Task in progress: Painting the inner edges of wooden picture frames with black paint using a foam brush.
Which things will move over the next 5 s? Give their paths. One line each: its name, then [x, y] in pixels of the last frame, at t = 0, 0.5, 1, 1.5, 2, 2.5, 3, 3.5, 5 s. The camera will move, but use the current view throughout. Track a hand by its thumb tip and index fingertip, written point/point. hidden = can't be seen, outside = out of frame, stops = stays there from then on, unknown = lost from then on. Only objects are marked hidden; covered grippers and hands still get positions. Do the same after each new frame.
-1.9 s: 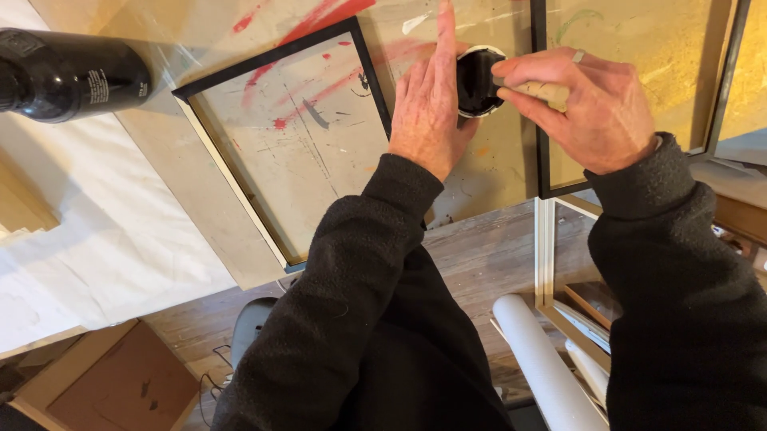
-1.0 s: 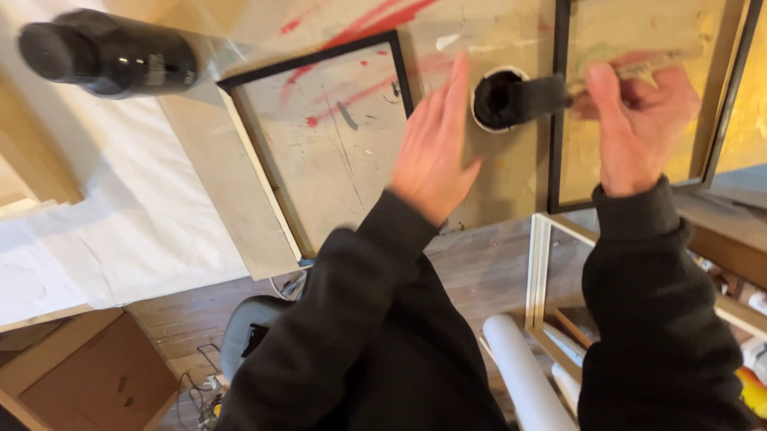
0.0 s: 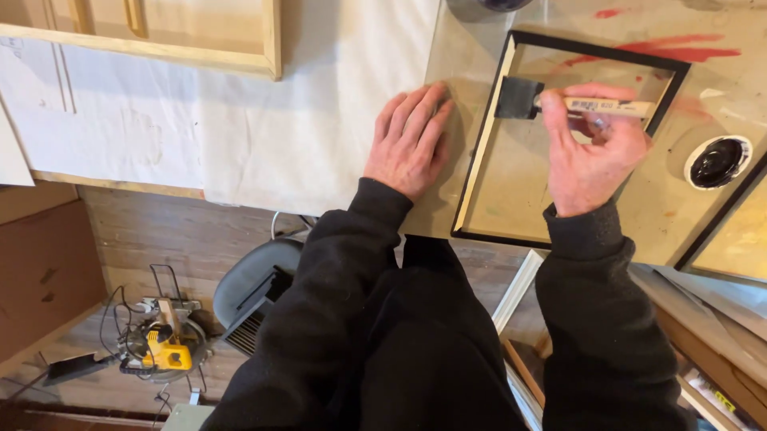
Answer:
foam brush with wooden handle: [568, 104] [592, 97] [566, 57] [562, 71] [554, 96] [570, 40] [561, 53] [555, 104] [539, 112]
right hand: [551, 96]/[572, 94] [574, 91]/[588, 85] [547, 59]/[562, 48] [544, 64]/[559, 50] [538, 94]/[549, 72] [549, 47]/[561, 40] [542, 56]/[551, 49] [542, 98]/[555, 84] [528, 129]/[526, 120]

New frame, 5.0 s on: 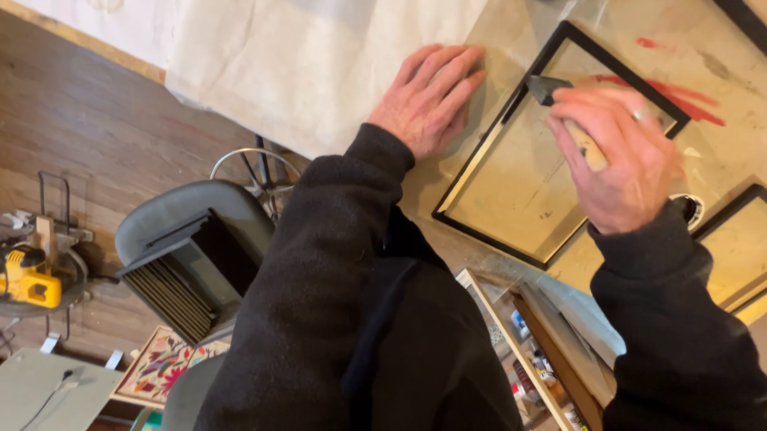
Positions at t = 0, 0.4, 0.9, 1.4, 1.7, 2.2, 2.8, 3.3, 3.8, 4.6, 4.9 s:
foam brush with wooden handle: [568, 117] [555, 138] [521, 172] [493, 212] [593, 205] [508, 226] [473, 229] [498, 212] [499, 217] [503, 212] [521, 197]
right hand: [549, 133]/[554, 121] [540, 153]/[540, 137] [517, 181]/[513, 165] [495, 218]/[491, 204] [568, 190]/[583, 181] [493, 230]/[502, 216] [462, 234]/[469, 221] [478, 217]/[488, 207] [487, 216]/[496, 206] [493, 210]/[503, 201] [512, 196]/[511, 189]

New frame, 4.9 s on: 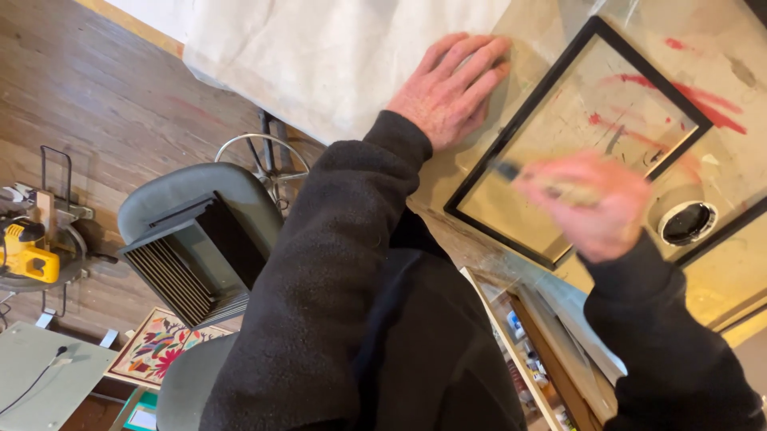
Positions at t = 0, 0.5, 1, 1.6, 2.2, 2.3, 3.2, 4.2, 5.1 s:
foam brush with wooden handle: [539, 182] [552, 150] [646, 67] [688, 30] [643, 39] [644, 29] [620, 47] [470, 230] [461, 218]
right hand: [530, 181]/[529, 174] [532, 157]/[543, 158] [607, 80]/[622, 75] [662, 49]/[678, 30] [620, 60]/[637, 52] [617, 44]/[634, 42] [600, 71]/[609, 68] [488, 212]/[498, 202] [477, 196]/[485, 188]

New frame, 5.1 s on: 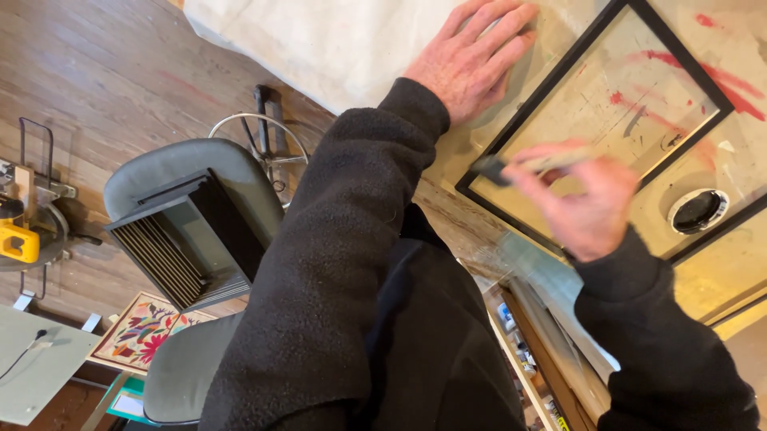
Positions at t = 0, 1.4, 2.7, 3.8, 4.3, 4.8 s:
foam brush with wooden handle: [527, 166] outside outside outside hidden hidden
left hand: [496, 61]/[525, 27] [527, 67]/[570, 26] [565, 145]/[585, 99] [668, 277]/[722, 258] [343, 181]/[338, 132] [203, 149]/[182, 132]
right hand: [504, 170]/[513, 161] outside [721, 280]/[726, 268] [577, 256]/[565, 229] [515, 191]/[414, 161] [332, 173]/[346, 155]

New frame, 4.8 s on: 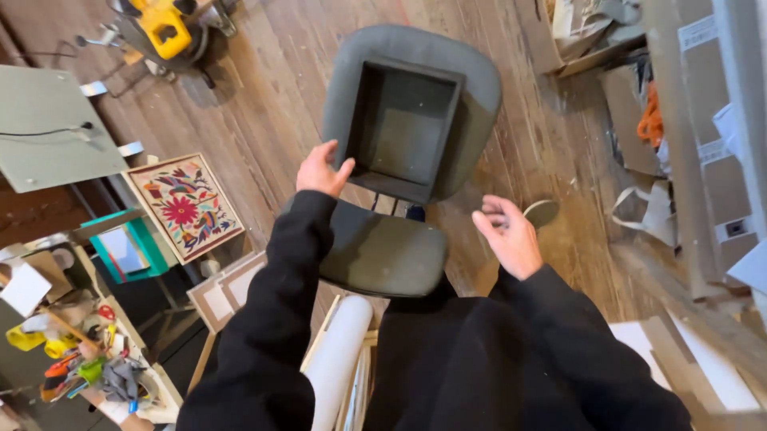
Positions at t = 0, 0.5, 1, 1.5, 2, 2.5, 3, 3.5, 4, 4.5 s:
stack of black picture frames: [401, 132] [401, 132] [401, 132] [431, 156] [421, 142] [421, 142] [405, 142] [400, 132] [401, 128] [397, 126]
black wooden picture frame: [403, 128] [403, 128] [402, 150] [313, 154] [355, 134] [357, 139] [373, 128] [307, 163] [342, 154] [329, 163]
left hand: [355, 161]/[339, 141] [366, 175]/[351, 164] [358, 180]/[348, 172] [290, 203]/[276, 196] [326, 171]/[311, 161] [324, 179]/[308, 169] [336, 173]/[331, 165] [341, 170]/[339, 165] [339, 173]/[332, 169] [338, 173]/[332, 169]
right hand: [479, 216]/[486, 200] [454, 193]/[475, 161] [459, 186]/[471, 161] [459, 179]/[487, 160] [440, 158]/[437, 136] [467, 159]/[499, 128] [444, 156]/[465, 135] [432, 150]/[447, 129] [450, 145]/[448, 121] [440, 144]/[448, 116]

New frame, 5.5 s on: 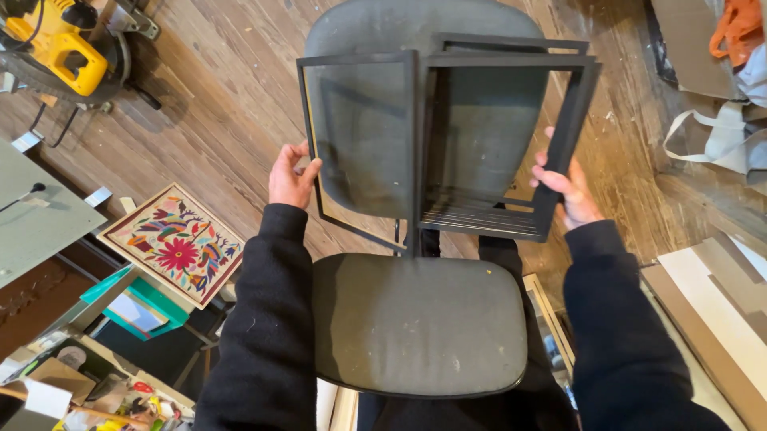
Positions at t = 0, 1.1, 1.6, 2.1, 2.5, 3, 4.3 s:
stack of black picture frames: [503, 141] [522, 130] [513, 131] [525, 127] stops
black wooden picture frame: [363, 150] [358, 119] [358, 119] [358, 119] [358, 119] hidden hidden
black wooden picture frame: hidden [525, 133] [508, 132] [347, 118] [363, 126] stops
black wooden picture frame: hidden hidden hidden [528, 131] [530, 131] [532, 133] [363, 127]
left hand: [320, 161]/[307, 158] [407, 147]/[390, 131] [433, 143]/[418, 127] [294, 138]/[277, 129] [307, 134]/[294, 125] [340, 134]/[321, 121] [308, 135]/[293, 132]
right hand: [544, 175]/[550, 132] [576, 159]/[564, 114] [602, 138]/[559, 114] [579, 136]/[563, 112] [581, 137]/[565, 113] [582, 141]/[568, 116] [628, 126]/[566, 118]

